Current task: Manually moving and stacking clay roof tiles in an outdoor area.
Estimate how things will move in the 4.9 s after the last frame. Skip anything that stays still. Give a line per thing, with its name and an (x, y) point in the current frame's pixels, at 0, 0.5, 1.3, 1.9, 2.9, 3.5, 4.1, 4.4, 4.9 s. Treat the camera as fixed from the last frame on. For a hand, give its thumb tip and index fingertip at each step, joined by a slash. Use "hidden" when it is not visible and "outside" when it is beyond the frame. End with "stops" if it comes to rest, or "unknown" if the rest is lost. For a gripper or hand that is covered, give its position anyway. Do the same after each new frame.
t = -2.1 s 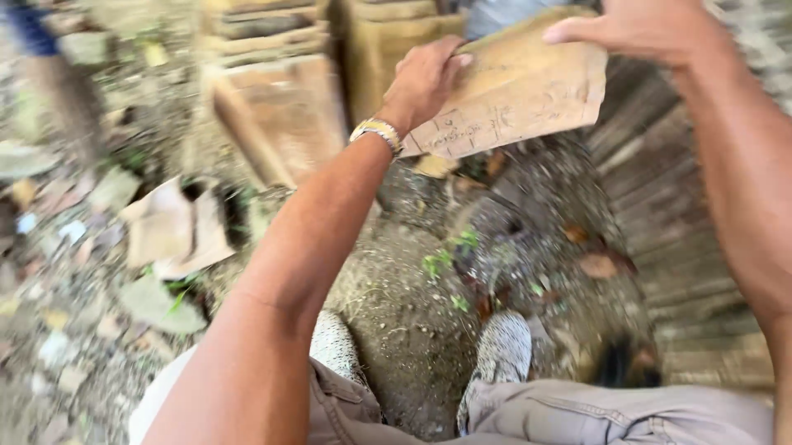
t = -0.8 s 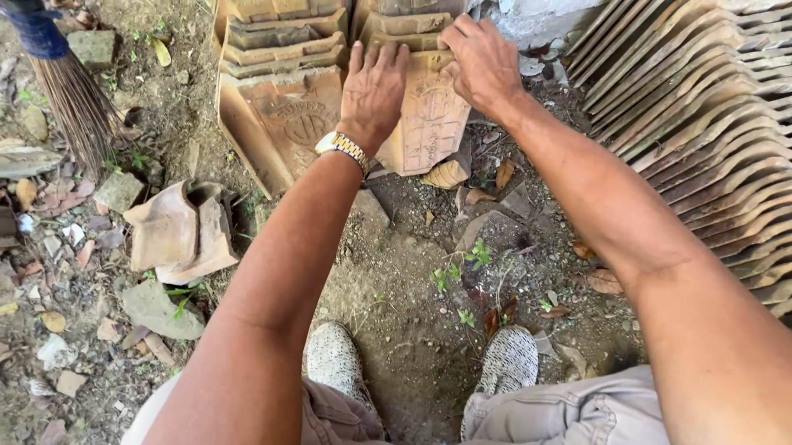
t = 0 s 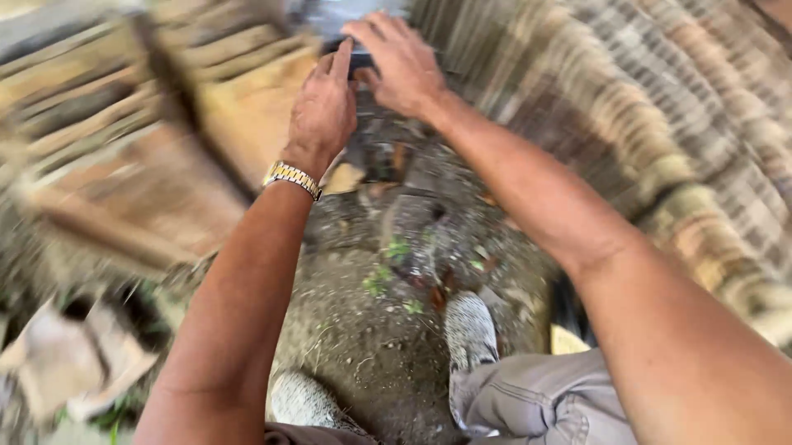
pale tan stamped clay roof tile: hidden hidden hidden hidden outside (778, 328) (763, 336) (763, 314) (467, 234)
left hand: (351, 88)/(345, 42) (474, 176)/(469, 173) (387, 135)/(390, 119) (191, 183)/(170, 160) (550, 189)/(538, 173) (665, 330)/(659, 276) (651, 314)/(646, 264) (727, 304)/(726, 214) (436, 209)/(440, 177)
right hand: (361, 77)/(346, 28) (475, 175)/(473, 165) (371, 127)/(370, 116) (194, 151)/(173, 153) (493, 224)/(487, 210) outside/(787, 283) (791, 308)/(768, 293) (789, 291)/outside (473, 214)/(482, 184)

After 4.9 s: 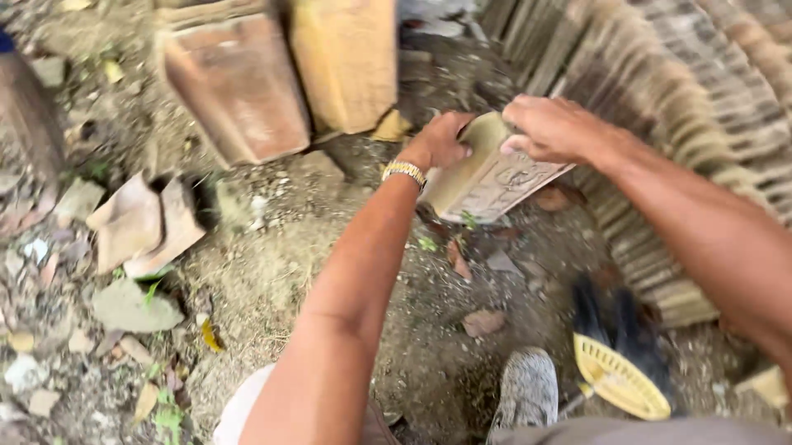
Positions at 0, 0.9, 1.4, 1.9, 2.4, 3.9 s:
pale tan stamped clay roof tile: (493, 171) (359, 71) (349, 77) (334, 85) stops
dark grey-stained clay roof tile: hidden hidden hidden hidden (695, 309) (557, 138)
left hand: (469, 152)/(479, 124) (315, 65)/(296, 28) (342, 105)/(308, 75) (454, 113)/(454, 114) (640, 279)/(667, 250) (513, 99)/(519, 76)
right hand: (503, 150)/(516, 126) (365, 28)/(375, 18) (348, 46)/outside (455, 133)/(453, 125) (785, 310)/(768, 293) (567, 134)/(578, 90)

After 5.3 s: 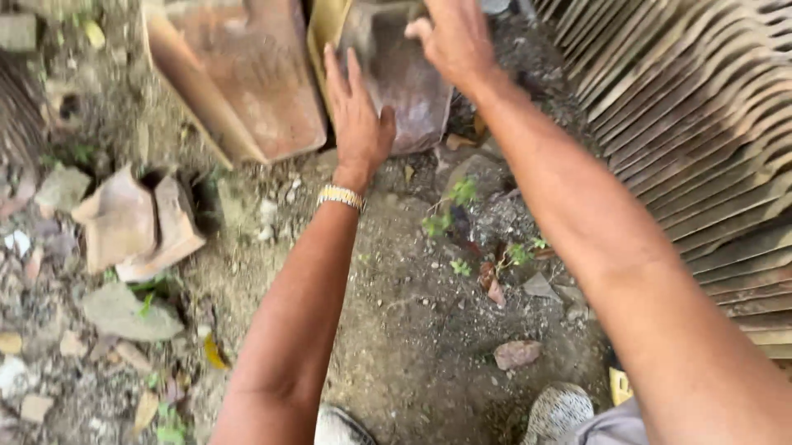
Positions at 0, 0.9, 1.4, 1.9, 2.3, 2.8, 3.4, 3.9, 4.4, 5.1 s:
dark grey-stained clay roof tile: (396, 77) (386, 118) stops
reddish-brown clay roof tile with white patch: hidden hidden (778, 389) (734, 382) (758, 286) (302, 155) (258, 117) (312, 196) stops
orange clay roof tile with black stain: hidden hidden hidden hidden hidden hidden hidden hidden (740, 347) (723, 342)
left hand: (390, 109)/(350, 50) (585, 186)/(585, 139) outside (771, 421)/outside (742, 256)/(753, 213) (268, 110)/(255, 83) (243, 111)/(175, 92) (539, 214)/(554, 199) outside outside

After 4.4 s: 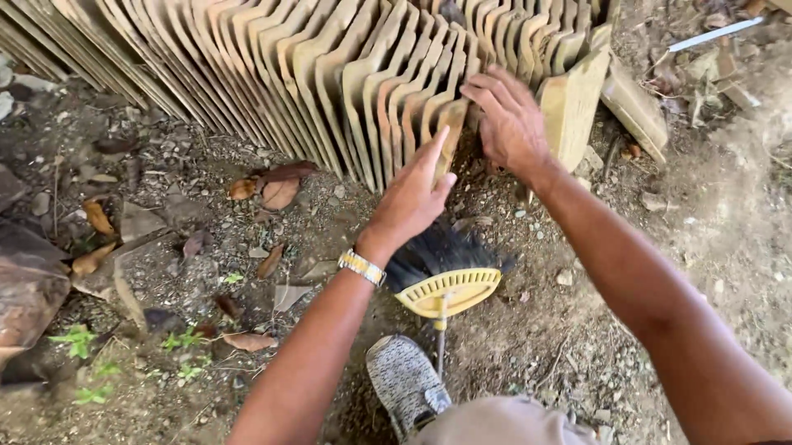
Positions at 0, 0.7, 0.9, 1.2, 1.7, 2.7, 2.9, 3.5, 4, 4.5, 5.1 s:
orange clay roof tile with black stain: (450, 138) (386, 178) (332, 212) (283, 235) (287, 229) outside outside outside stops
orange stamped clay roof tile: hidden hidden hidden hidden hidden hidden hidden hidden (439, 140) (474, 166) (11, 303)
left hand: (454, 177)/(443, 123) (371, 200)/(315, 115) (285, 213)/(275, 188) (231, 233)/(221, 211) (240, 229)/(225, 202) outside outside (69, 280)/(81, 268) (416, 211)/(407, 153) (389, 220)/(377, 165) (38, 244)/(12, 205)
right hand: (490, 98)/(470, 83) (396, 142)/(391, 137) (320, 178)/(314, 158) (309, 207)/(308, 172) (303, 199)/(290, 177) outside outside (144, 269)/(124, 244) (478, 102)/(446, 81) (514, 121)/(521, 119) (117, 163)/(138, 119)

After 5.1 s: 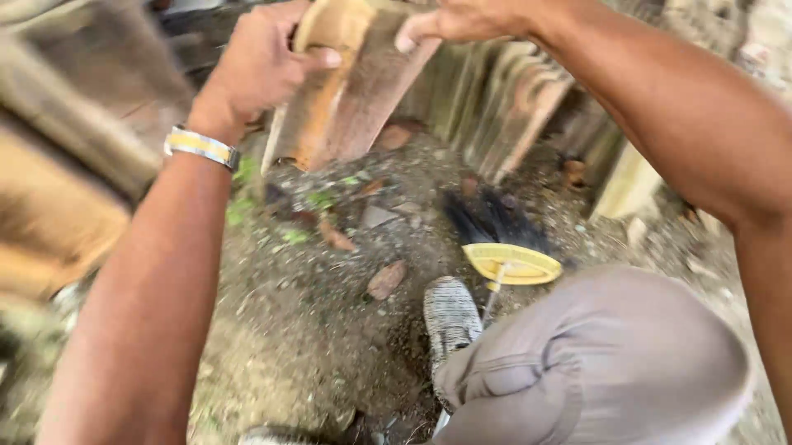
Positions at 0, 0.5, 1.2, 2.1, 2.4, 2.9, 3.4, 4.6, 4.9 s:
orange stamped clay roof tile: (346, 87) (2, 225) outside (89, 265) stops
red-brown clay roof tile with orange ridge: hidden hidden hidden (568, 161) (563, 166) (576, 180) (205, 131) (146, 149) (146, 149)
pinkish clay roof tile: hidden hidden hidden hidden hidden hidden hidden (521, 140) (544, 156)
left hand: (347, 67)/(344, 35) outside/(0, 112) outside (544, 188)/(548, 144) (542, 199)/(542, 159) (471, 166)/(478, 161) unknown
right hand: (403, 42)/(418, 22) (128, 115)/(109, 96) outside (612, 132)/(602, 117) (609, 138)/(606, 124) (627, 156)/(610, 134) (216, 94)/(199, 72) (419, 172)/(413, 170) (594, 138)/(585, 104)

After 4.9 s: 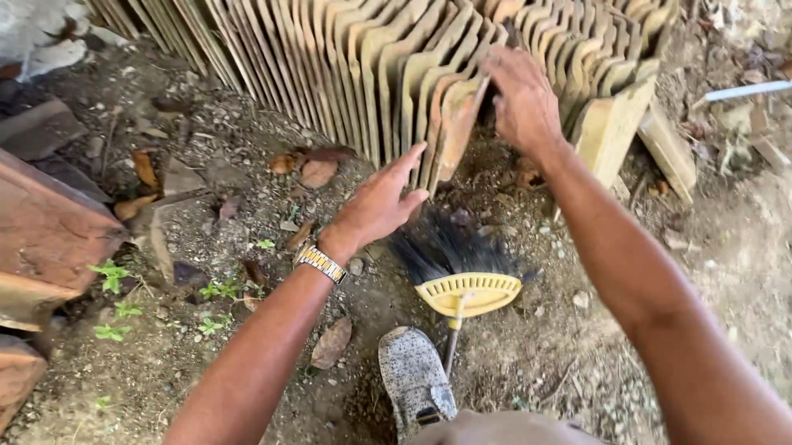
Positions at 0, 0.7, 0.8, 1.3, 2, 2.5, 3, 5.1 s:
pinkish clay roof tile: (460, 126) (496, 132) (500, 155) (423, 185) (184, 217) (177, 198) (120, 169) (173, 118)
left hand: (428, 199)/(421, 144) (377, 189)/(372, 154) (373, 191)/(367, 156) (385, 174)/(357, 119) (151, 208)/(145, 198) (137, 194)/(132, 191) (105, 170)/(82, 171) (177, 139)/(163, 108)
right hand: (504, 96)/(486, 63) (538, 101)/(536, 77) (556, 126)/(552, 113) (448, 154)/(438, 132) (204, 185)/(174, 181) (194, 159)/(161, 154) (133, 131)/(111, 120) outside

